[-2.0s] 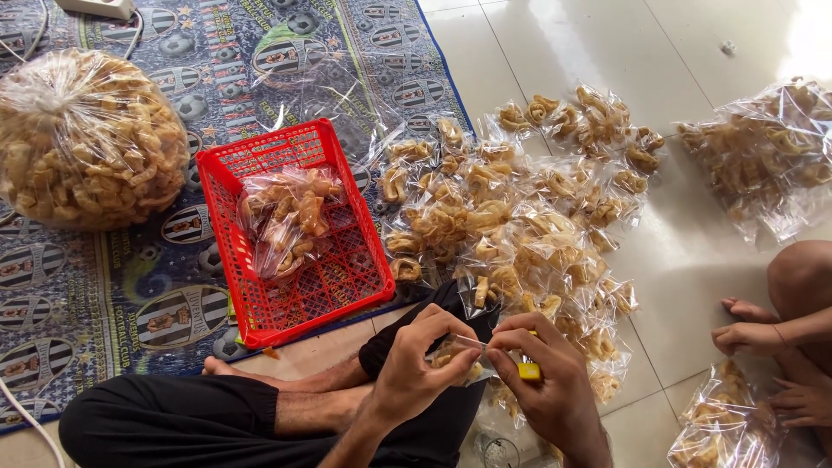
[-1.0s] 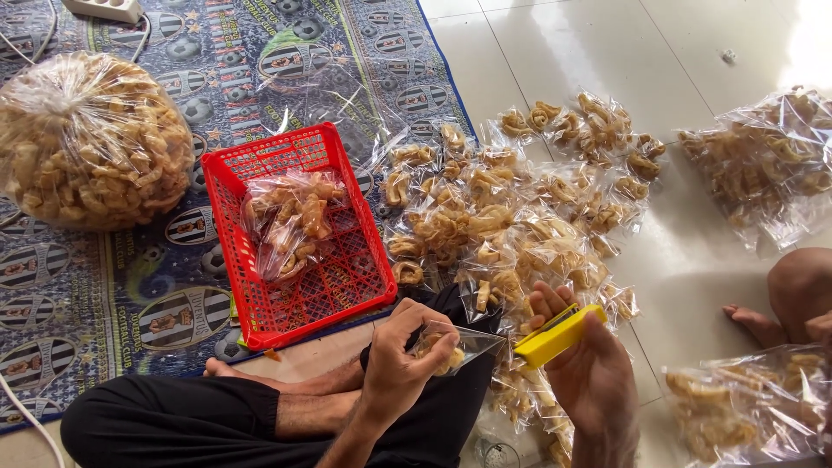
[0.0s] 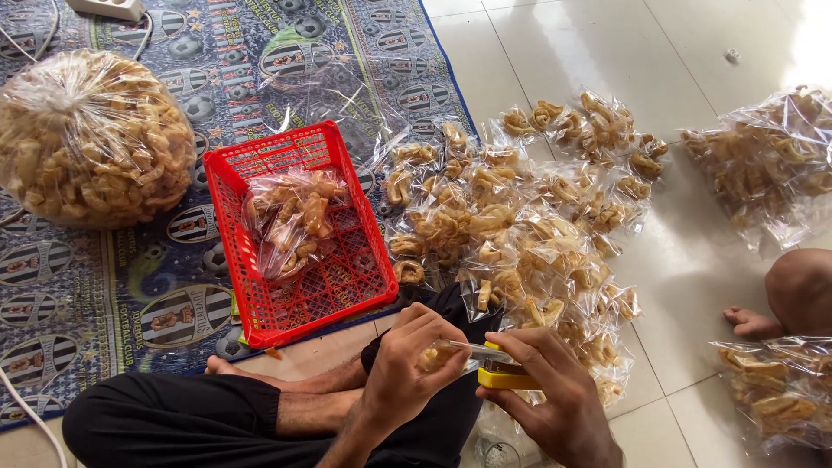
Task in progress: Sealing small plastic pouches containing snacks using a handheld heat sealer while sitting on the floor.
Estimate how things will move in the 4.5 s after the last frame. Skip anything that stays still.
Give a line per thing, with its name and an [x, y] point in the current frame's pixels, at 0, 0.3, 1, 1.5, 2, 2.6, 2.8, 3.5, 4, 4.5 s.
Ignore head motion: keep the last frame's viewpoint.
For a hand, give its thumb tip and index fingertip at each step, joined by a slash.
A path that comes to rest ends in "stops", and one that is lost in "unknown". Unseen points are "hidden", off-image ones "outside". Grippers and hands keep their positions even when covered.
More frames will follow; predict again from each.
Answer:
yellow handheld stapler-style sealer: [507, 369] [504, 370] [504, 367] [503, 367] [501, 367] [504, 364] [502, 365] [583, 336] [549, 341] [524, 342]
small clear snack pouch: [445, 356] [445, 358] [443, 358] [443, 358] [442, 358] [444, 357] [442, 357] [529, 319] hidden hidden
left hand: [471, 349]/[464, 347] [476, 353]/[464, 349] [474, 354]/[464, 353] [474, 353]/[464, 354] [475, 355]/[465, 353] [475, 355]/[467, 353] [475, 353]/[465, 351] [433, 317]/[427, 294] [325, 255]/[302, 243] [326, 225]/[298, 206]
right hand: [479, 391]/[488, 337] [477, 391]/[486, 342] [480, 386]/[485, 345] [478, 385]/[485, 344] [478, 385]/[484, 343] [481, 380]/[487, 345] [479, 387]/[484, 340] [561, 319]/[570, 313] [521, 332]/[527, 313] [500, 337]/[502, 317]

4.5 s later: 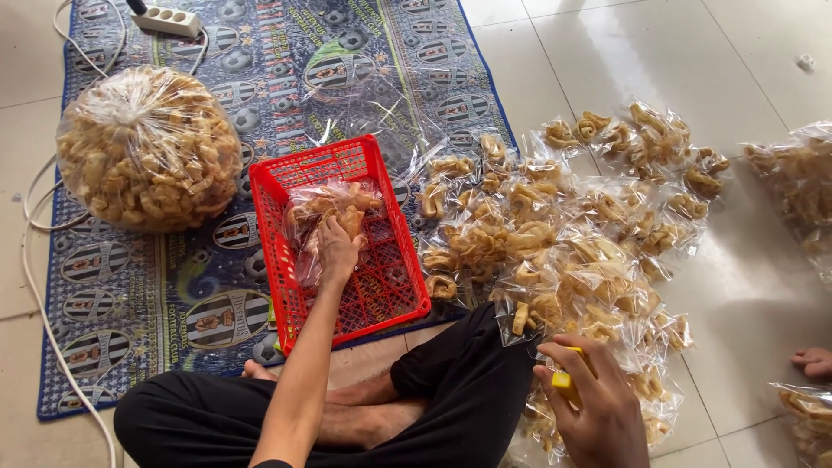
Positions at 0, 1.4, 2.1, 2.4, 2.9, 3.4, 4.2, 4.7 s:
yellow handheld stapler-style sealer: [564, 380] [562, 403] [575, 404] [572, 406] [577, 405] [567, 405] [571, 415] [576, 414]
small clear snack pouch: [341, 231] [502, 380] [504, 385] [504, 390] [504, 391] [489, 392] [491, 403] [491, 410]
left hand: [361, 236]/[335, 217] [498, 374]/[497, 349] [500, 385]/[502, 358] [496, 388]/[504, 360] [476, 356]/[483, 355] [472, 356]/[480, 360] [499, 375]/[499, 342] [484, 360]/[482, 368]
right hand: [538, 372]/[541, 351] [524, 376]/[526, 381] [539, 378]/[535, 382] [530, 381]/[530, 383] [544, 380]/[540, 388] [522, 405]/[528, 359] [526, 384]/[526, 391] [532, 383]/[531, 392]

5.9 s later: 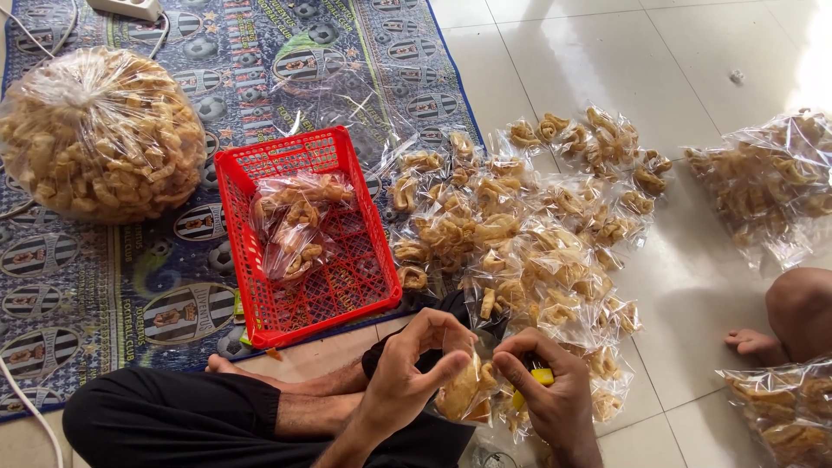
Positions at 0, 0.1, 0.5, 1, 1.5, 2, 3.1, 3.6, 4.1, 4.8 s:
small clear snack pouch: [465, 386] [465, 387] [471, 397] [457, 383] [457, 389] [465, 411] [459, 385] [457, 389] [462, 386] [464, 395]
left hand: [470, 354]/[464, 336] [484, 372]/[473, 323] [476, 356]/[474, 356] [461, 345]/[467, 335] [454, 340]/[457, 338] [450, 350]/[460, 354] [465, 360]/[466, 368] [458, 353]/[463, 356] [477, 367]/[474, 354] [460, 344]/[459, 347]
right hand: [494, 355]/[496, 363] [495, 356]/[496, 363] [492, 359]/[500, 364] [488, 367]/[492, 354] [492, 358]/[494, 358] [501, 362]/[498, 367] [481, 365]/[479, 356] [482, 370]/[485, 354] [491, 360]/[491, 356] [493, 360]/[498, 366]

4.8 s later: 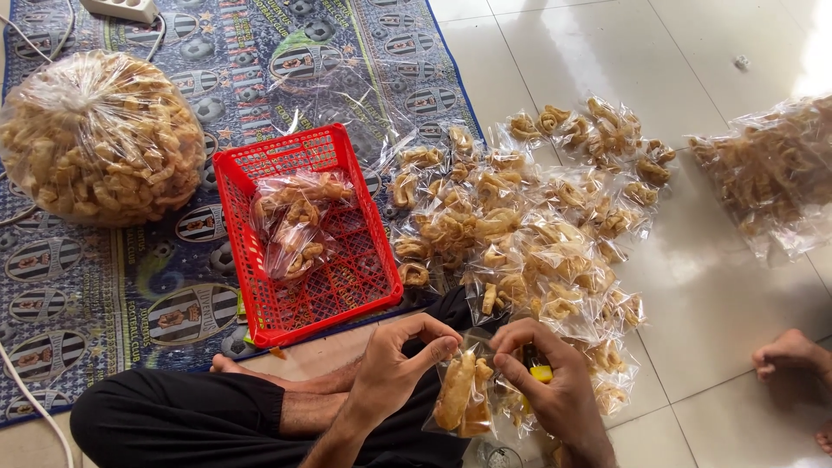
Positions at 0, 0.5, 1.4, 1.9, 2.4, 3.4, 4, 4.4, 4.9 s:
yellow handheld stapler-style sealer: [539, 373] [537, 372] [542, 375] [537, 370] [547, 371] [543, 372] [537, 373] [470, 372] [422, 424]
small clear snack pouch: [464, 391] [464, 405] [472, 400] [472, 376] [491, 388] [480, 384] [455, 363] [447, 352] [441, 346]
left hand: [459, 340]/[459, 344] [458, 345]/[462, 343] [463, 346]/[460, 348] [446, 338]/[461, 328] [470, 342]/[463, 340] [472, 340]/[471, 340] [449, 334]/[450, 338] [442, 325]/[443, 329] [434, 323]/[433, 326]
right hand: [493, 357]/[498, 362] [494, 353]/[490, 355] [491, 354]/[492, 348] [494, 346]/[494, 345] [505, 348]/[503, 345] [497, 346]/[499, 348] [548, 315]/[539, 319] [470, 312]/[450, 323] [414, 374]/[396, 395]

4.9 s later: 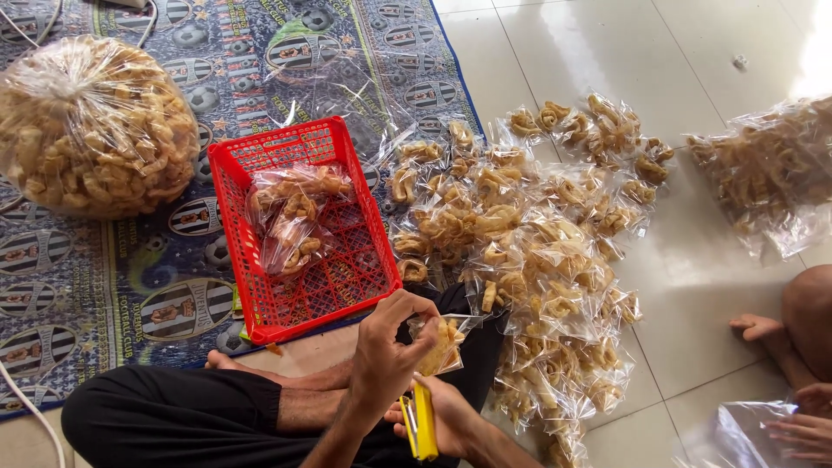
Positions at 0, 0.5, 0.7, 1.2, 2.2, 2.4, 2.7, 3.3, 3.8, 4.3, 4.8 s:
yellow handheld stapler-style sealer: [420, 421] [480, 341] [529, 329] [496, 370] [492, 365] [491, 366] [492, 364] [517, 365] [621, 331] [514, 343] [502, 349]
small clear snack pouch: [442, 344] [432, 333] [439, 331] [483, 349] [488, 358] [489, 359] [499, 355] [504, 356] [569, 305] [683, 276] [683, 276]
small clear snack pouch: hidden hidden hidden hidden hidden hidden hidden hidden hidden [291, 243] [322, 221]
left hand: [435, 321]/[434, 325] [434, 318]/[433, 319] [444, 322]/[438, 320] [484, 353]/[480, 350] [483, 350]/[476, 351] [482, 351]/[475, 352] [482, 354]/[476, 354] [490, 360]/[482, 359] [389, 288]/[386, 269] [279, 232]/[280, 222] [317, 214]/[313, 213]
right hand: [412, 371]/[394, 393] [494, 313]/[471, 306] [517, 341]/[524, 302] [477, 390]/[484, 342] [476, 375]/[488, 349] [474, 375]/[487, 347] [478, 372]/[489, 352] [492, 367]/[494, 360] [608, 311]/[611, 307] [492, 338]/[498, 318] [484, 341]/[485, 323]

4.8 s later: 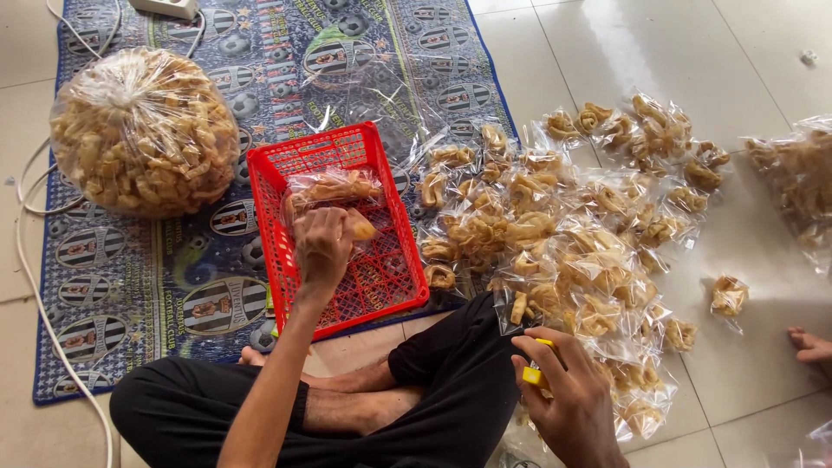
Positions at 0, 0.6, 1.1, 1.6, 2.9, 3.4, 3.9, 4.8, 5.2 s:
yellow handheld stapler-style sealer: [534, 371] [541, 388] [592, 394] [593, 383] [587, 390] [583, 390] [592, 389] [569, 389] [573, 387]
small clear snack pouch: [354, 227] [496, 356] [510, 386] [508, 369] [490, 406] [488, 390] [488, 374] [495, 369] [485, 364]
left hand: [349, 220]/[345, 219] [489, 343]/[482, 347] [480, 372]/[503, 342] [485, 346]/[486, 350] [477, 350]/[482, 363] [478, 348]/[483, 348] [475, 347]/[478, 335] [522, 376]/[517, 360] [496, 349]/[494, 348]
right hand: [515, 360]/[516, 342] [506, 376]/[517, 356] [552, 379]/[546, 384] [555, 366]/[547, 370] [541, 380]/[543, 381] [539, 375]/[541, 374] [552, 367]/[547, 359] [530, 371]/[531, 374] [536, 373]/[538, 374]

